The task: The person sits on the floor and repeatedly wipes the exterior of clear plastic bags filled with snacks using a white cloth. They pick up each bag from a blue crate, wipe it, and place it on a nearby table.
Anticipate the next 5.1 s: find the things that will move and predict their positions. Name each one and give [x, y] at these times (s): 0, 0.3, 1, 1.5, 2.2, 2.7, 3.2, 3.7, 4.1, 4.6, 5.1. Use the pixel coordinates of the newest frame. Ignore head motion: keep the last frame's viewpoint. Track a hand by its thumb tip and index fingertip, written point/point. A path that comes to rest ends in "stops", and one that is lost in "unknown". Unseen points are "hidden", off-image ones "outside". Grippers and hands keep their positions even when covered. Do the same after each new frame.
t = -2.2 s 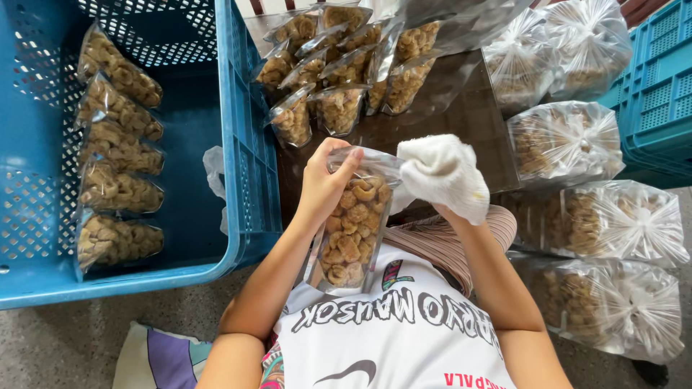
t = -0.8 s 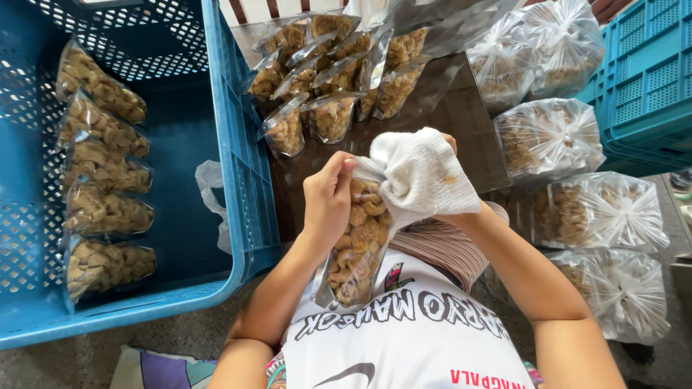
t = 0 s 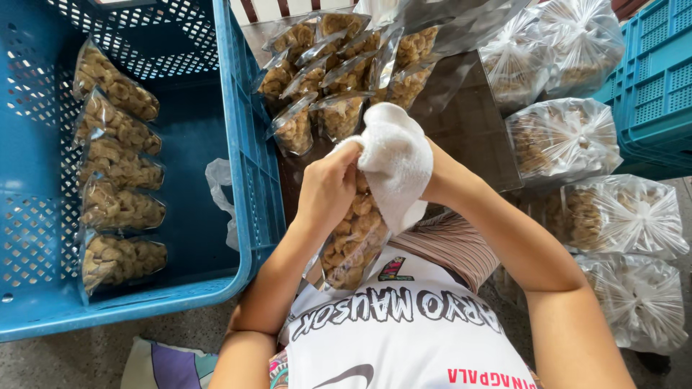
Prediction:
white cloth: [394, 164] [429, 167] [408, 155] [374, 130] [375, 159] [404, 186] [379, 202] [368, 158] [389, 208] [437, 121] [413, 126]
clear snack pouch with foil back: [353, 229] [353, 216] [365, 180] [369, 201] [323, 142] [323, 128] [337, 137] [344, 118] [332, 138] [391, 132] [381, 115]
left hand: [352, 159]/[359, 152] [341, 144]/[343, 141] [367, 140]/[337, 120] [365, 176]/[358, 141] [328, 159]/[314, 136] [248, 130]/[283, 103] [288, 119]/[316, 93] [349, 132]/[325, 106] [291, 116]/[301, 103] [375, 99]/[385, 109] [376, 113]/[377, 99]
right hand: [380, 183]/[372, 159] [402, 183]/[401, 158] [395, 152]/[382, 144] [363, 137]/[364, 131] [326, 145]/[349, 120] [350, 189]/[364, 156] [358, 193]/[364, 163] [350, 161]/[355, 136] [408, 195]/[405, 180] [393, 171]/[421, 127] [401, 129]/[408, 105]

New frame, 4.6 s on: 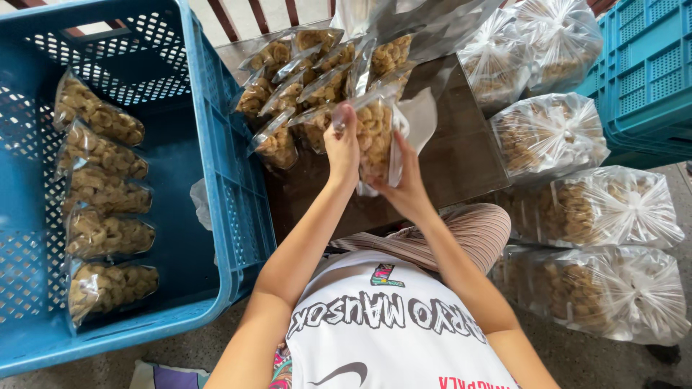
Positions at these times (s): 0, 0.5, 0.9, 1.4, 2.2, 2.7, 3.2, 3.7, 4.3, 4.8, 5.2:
white cloth: [414, 124] [394, 130] [408, 130] [343, 183] [155, 196] [162, 182] [218, 158] [346, 178] [367, 194] [358, 209] [370, 209]
clear snack pouch with foil back: [373, 138] [361, 122] [351, 118] [344, 118] stops
clear snack pouch with foil back: [108, 192] [108, 192] [108, 192] [108, 192] [108, 192] [89, 207] [24, 160] [303, 222] [343, 233] [353, 253] [355, 247]
left hand: [351, 108]/[363, 117] [354, 122]/[353, 109] [333, 115]/[339, 101] [343, 201]/[324, 169] [65, 173]/[61, 162] [31, 198]/[15, 194] outside [264, 160]/[265, 160] [334, 179]/[335, 167] [331, 197]/[342, 172] [341, 186]/[351, 168]
right hand: [376, 177]/[399, 132] [382, 135]/[387, 110] [447, 133]/[445, 103] [347, 154]/[345, 149] [178, 162]/[160, 163] [141, 147]/[121, 158] [213, 127]/[202, 124] [337, 183]/[330, 165] [366, 200]/[360, 175] [361, 198]/[340, 185] [369, 207]/[357, 184]

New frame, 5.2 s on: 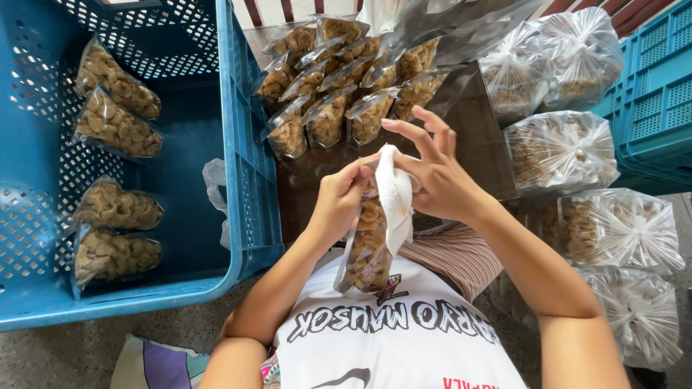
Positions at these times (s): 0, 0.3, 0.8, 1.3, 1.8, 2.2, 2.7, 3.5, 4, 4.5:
white cloth: [395, 197] [401, 192] [470, 152] [382, 187] [388, 189] [406, 173] [338, 204] [368, 134] [368, 140] [364, 171]
clear snack pouch with foil back: [368, 236] [368, 230] [381, 219] [381, 231] [379, 235] [378, 216] [380, 165] [360, 125] [350, 115] [335, 110]
left hand: [368, 170]/[380, 154] [366, 167]/[378, 161] [361, 162]/[361, 172] [364, 180]/[374, 168] [367, 177]/[380, 166] [360, 157]/[364, 165] [346, 104]/[350, 113] [331, 145]/[351, 112] [331, 157]/[341, 116] [327, 124]/[308, 90]
right hand: [393, 194]/[386, 170] [399, 194]/[398, 158] [444, 145]/[436, 130] [398, 172]/[392, 161] [390, 176]/[388, 159] [421, 165]/[428, 162] [419, 176]/[374, 164] [353, 150]/[368, 109] [357, 152]/[382, 116] [357, 179]/[382, 141]

